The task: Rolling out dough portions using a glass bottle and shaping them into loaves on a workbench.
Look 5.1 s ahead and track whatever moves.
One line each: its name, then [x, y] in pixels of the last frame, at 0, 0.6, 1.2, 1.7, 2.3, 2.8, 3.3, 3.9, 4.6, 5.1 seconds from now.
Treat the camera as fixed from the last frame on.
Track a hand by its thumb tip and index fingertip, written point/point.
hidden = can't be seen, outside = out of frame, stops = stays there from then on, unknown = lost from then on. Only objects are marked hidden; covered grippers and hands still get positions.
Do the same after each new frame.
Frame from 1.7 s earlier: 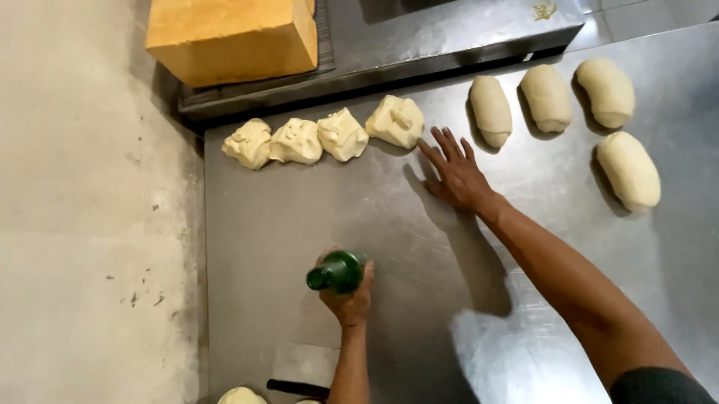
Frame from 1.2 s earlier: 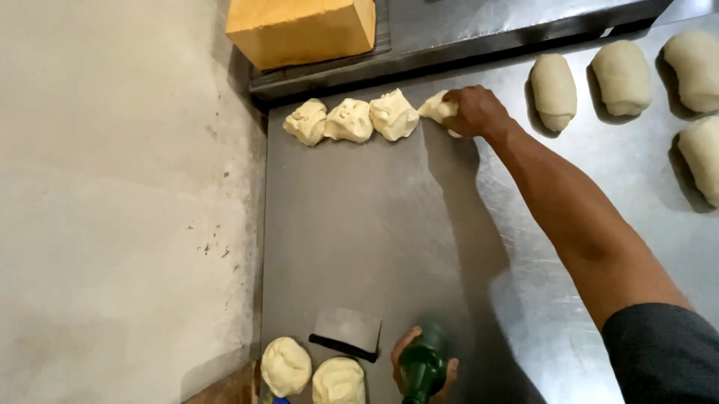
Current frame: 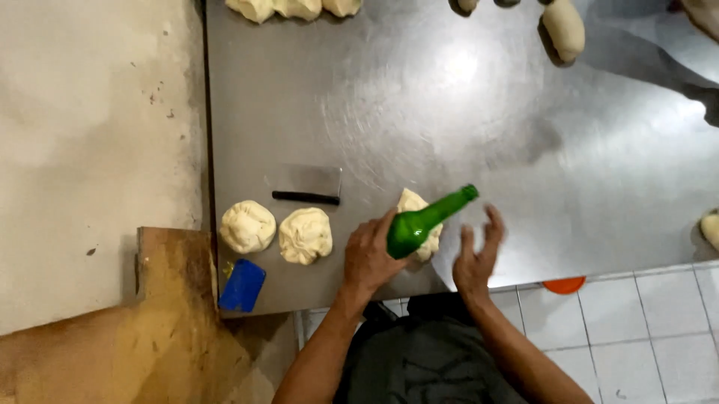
green glass bottle: [422, 223] [447, 183] [435, 134] [442, 216] [435, 278] [432, 133] [438, 132] [420, 126] [434, 191] [502, 225]
dough portion: [418, 224] [420, 214] [425, 196] [418, 198] [416, 220] [418, 213] stops
dough portion: [342, 6] [342, 6] [342, 6] [342, 6] [342, 6] [342, 6] [354, 9] [466, 89] [466, 226] [472, 222]
left hand: [416, 252]/[395, 207] [417, 175]/[408, 164] [431, 141]/[418, 119] [425, 202]/[400, 182] [420, 297]/[415, 274] [414, 158]/[406, 119] [422, 158]/[416, 120] [413, 155]/[395, 123] [438, 229]/[409, 195] [496, 247]/[494, 217]
right hand: [467, 228]/[487, 207] [431, 175]/[429, 174] [433, 145]/[432, 125] [436, 225]/[437, 199] [442, 310]/[435, 265] [413, 99]/[417, 97] [360, 15]/outside [502, 43]/[468, 40] [465, 254]/[473, 225] [503, 224]/[499, 210]

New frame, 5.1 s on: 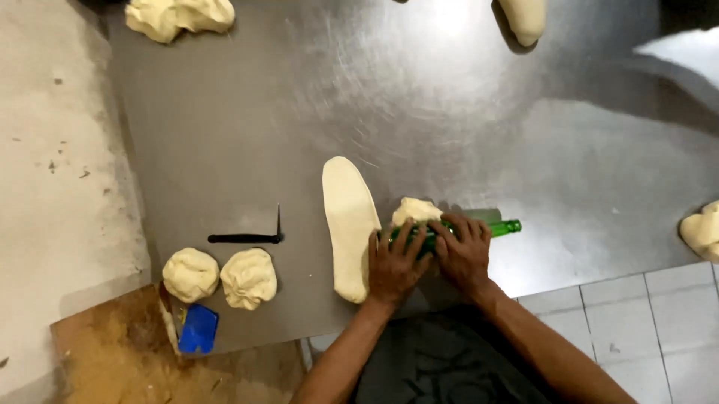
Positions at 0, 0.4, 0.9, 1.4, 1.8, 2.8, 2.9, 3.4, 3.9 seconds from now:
green glass bottle: [436, 236] [432, 167] [418, 120] [441, 216] [452, 284] [455, 103] [442, 99] [414, 24] [399, 27]
dough portion: [417, 222] [418, 204] [403, 180] [415, 191] [422, 204] [422, 161] stops
dough portion: [206, 13] [206, 13] [206, 13] [206, 13] [206, 13] [206, 13] [206, 13] outside [385, 70]
left hand: [431, 260]/[424, 231] [410, 139]/[399, 148] [397, 110]/[378, 104] [423, 201]/[397, 175] [438, 300]/[423, 274] [444, 130]/[425, 105] [442, 120]/[421, 95] [413, 72]/[388, 57] [417, 75]/[385, 70]
right hand: [438, 233]/[432, 219] [423, 134]/[430, 144] [408, 116]/[405, 99] [436, 226]/[436, 198] [452, 309]/[441, 262] [341, 34]/[345, 14] [287, 24]/outside outside [422, 37]/[354, 36]

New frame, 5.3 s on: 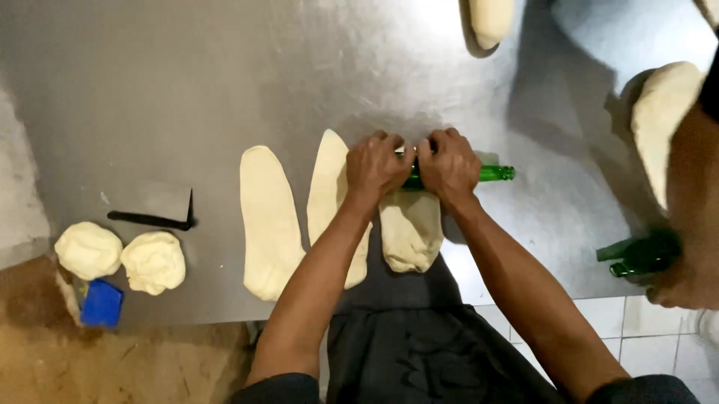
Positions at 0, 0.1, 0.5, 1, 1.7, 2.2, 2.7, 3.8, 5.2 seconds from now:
green glass bottle: [433, 174] [412, 170] [366, 141] [420, 263] outside [385, 190] [101, 136] [394, 117] [550, 249]
dough portion: [410, 219] [404, 229] [392, 233] [404, 226] [421, 253] [407, 248] stops
dough portion: outside outside outside outside outside outside outside [517, 225] [472, 264]
left hand: [407, 142]/[399, 139] [400, 151]/[389, 152] [391, 169]/[375, 141] [407, 207]/[382, 177] [437, 333]/[431, 315] [421, 186]/[415, 154] [93, 19]/[64, 11] [428, 126]/[402, 103] [478, 221]/[463, 205]
right hand: [425, 141]/[431, 144] [416, 141]/[422, 152] [407, 156]/[402, 141] [423, 238]/[427, 220] [452, 332]/[455, 287] [423, 139]/[424, 129] [100, 23]/outside [454, 199]/[452, 146] [508, 210]/[508, 209]

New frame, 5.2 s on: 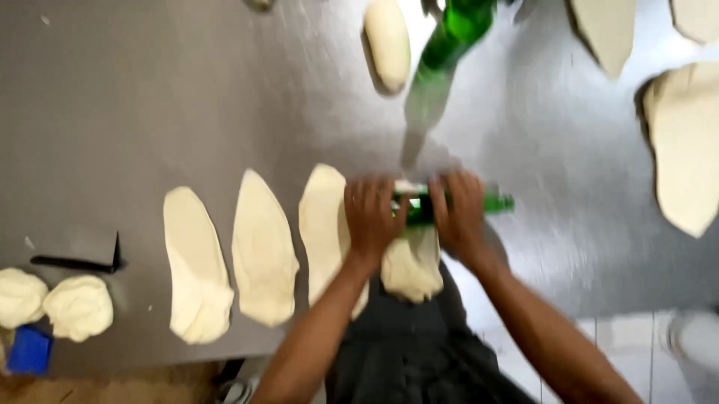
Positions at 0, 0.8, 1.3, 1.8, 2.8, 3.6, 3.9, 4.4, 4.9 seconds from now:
green glass bottle: [425, 205] [448, 285] [466, 358] [465, 184] [41, 14] [38, 40] stops
dough portion: [411, 247] [410, 222] [418, 237] [428, 240] [416, 197] [409, 199] [401, 183] [394, 195] [416, 195]
left hand: [405, 196]/[391, 179] [425, 234]/[402, 198] [421, 339]/[414, 315] [438, 200]/[425, 143] [167, 40]/[111, 40] [414, 285]/[407, 255] [408, 243]/[401, 239] [404, 261]/[395, 229] [397, 210]/[399, 190]
right hand: [437, 185]/[439, 185] [435, 257]/[434, 232] [437, 345]/[432, 299] [448, 152]/[443, 143] [415, 269]/[419, 237] [418, 270]/[419, 249] [411, 235]/[412, 236] [407, 257]/[413, 232] [459, 210]/[453, 192]

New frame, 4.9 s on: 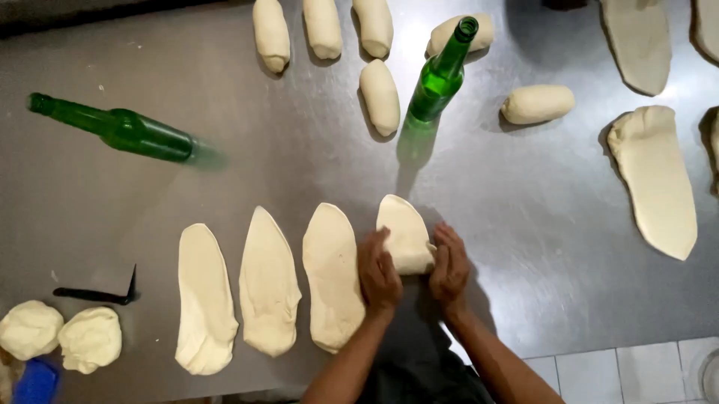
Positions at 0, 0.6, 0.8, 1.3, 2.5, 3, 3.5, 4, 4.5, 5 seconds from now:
dough portion: [333, 276] [333, 276] [333, 276] [333, 276] [333, 253] [324, 240] [338, 215] [329, 219] [312, 207] [315, 176]
dough portion: [404, 238] [381, 222] [375, 205] [368, 191] [319, 75] stops
left hand: [385, 248]/[386, 231] [352, 205]/[356, 192] [362, 197]/[362, 185] [339, 181]/[346, 163] [323, 341]/[333, 295] [320, 299]/[319, 289] [340, 240]/[336, 214] [325, 238]/[326, 218] [303, 211]/[300, 194] [296, 167]/[303, 155]
right hand: [441, 247]/[435, 232] [415, 206]/[404, 196] [391, 188]/[380, 183] [370, 190]/[367, 163] [326, 197]/[336, 169] [337, 292]/[339, 276] [359, 231]/[361, 214] [346, 235]/[347, 218] [329, 206]/[329, 191] [336, 165]/[327, 162]

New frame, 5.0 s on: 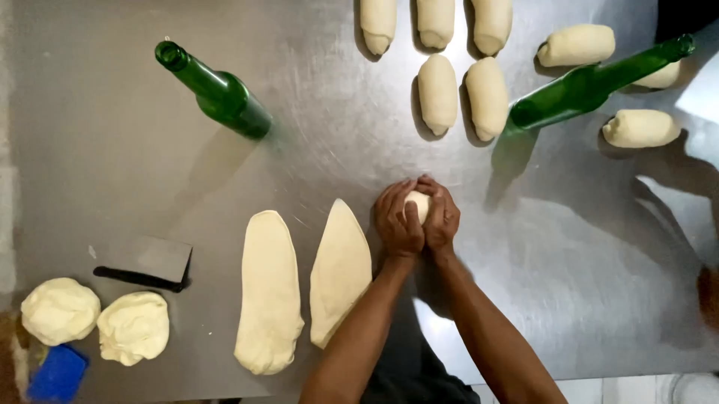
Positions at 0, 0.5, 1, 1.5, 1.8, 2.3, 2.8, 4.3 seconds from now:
dough portion: [339, 272] [339, 272] [339, 272] [347, 263] [348, 259] [352, 262] [352, 255] [360, 192]
dough portion: [417, 206] [395, 217] [415, 63] [402, 87] stops
left hand: [410, 200]/[412, 184] [346, 260]/[350, 244] [351, 310]/[348, 297] [345, 351]/[348, 300] [342, 310]/[339, 284] [364, 304]/[352, 284] [361, 309]/[351, 278] [336, 166]/[347, 158]
right hand: [438, 196]/[422, 189] [399, 237]/[379, 202] [407, 63]/[438, 30] [354, 329]/[350, 280] [359, 310]/[360, 282] [355, 297]/[358, 279] [367, 298]/[375, 275] [393, 165]/[376, 163]

